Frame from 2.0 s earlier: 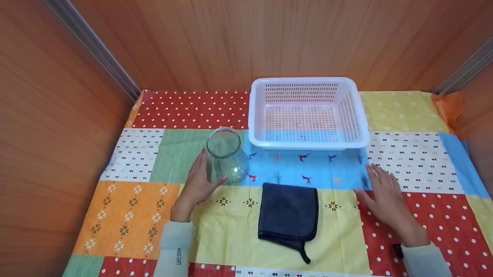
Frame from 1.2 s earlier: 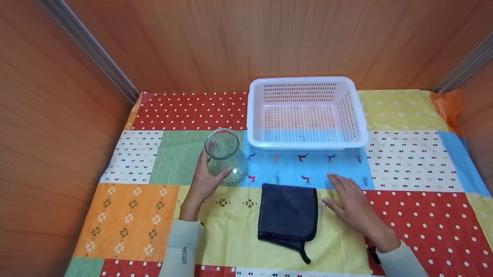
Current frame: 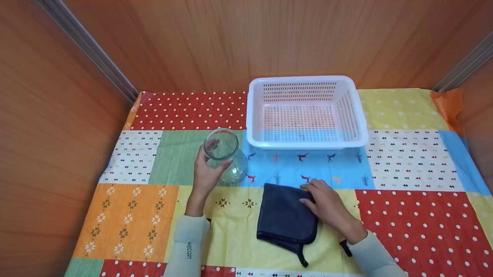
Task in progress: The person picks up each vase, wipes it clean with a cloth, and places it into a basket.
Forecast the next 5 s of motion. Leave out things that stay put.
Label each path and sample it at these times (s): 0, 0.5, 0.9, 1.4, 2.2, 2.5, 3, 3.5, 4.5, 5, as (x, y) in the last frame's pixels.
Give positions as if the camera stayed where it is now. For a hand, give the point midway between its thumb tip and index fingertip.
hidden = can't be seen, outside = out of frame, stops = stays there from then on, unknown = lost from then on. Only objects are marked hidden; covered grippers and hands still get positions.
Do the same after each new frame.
clear glass vase: (226, 158) (226, 158) (227, 159) (234, 162) (251, 170) (255, 172) (265, 177) (271, 178) (279, 184) (278, 184)
dark navy cloth: (288, 215) (288, 215) (293, 213) (293, 207) (295, 197) (295, 196) (295, 195) (295, 196) (299, 193) (301, 190)
left hand: (220, 150) (220, 150) (221, 151) (228, 155) (248, 164) (251, 166) (261, 171) (268, 174) (276, 180) (276, 181)
right hand: (297, 195) (300, 197) (303, 193) (305, 190) (307, 187) (306, 185) (307, 184) (308, 182) (303, 175) (311, 174)

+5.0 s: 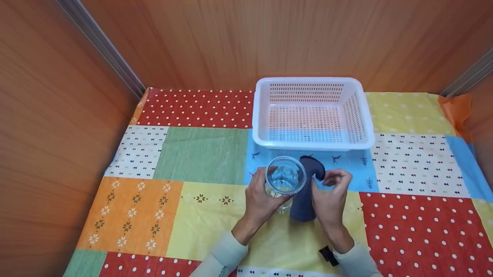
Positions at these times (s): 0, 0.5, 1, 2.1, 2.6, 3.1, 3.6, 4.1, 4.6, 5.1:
right hand: (316, 175) (308, 183) (304, 186) stops

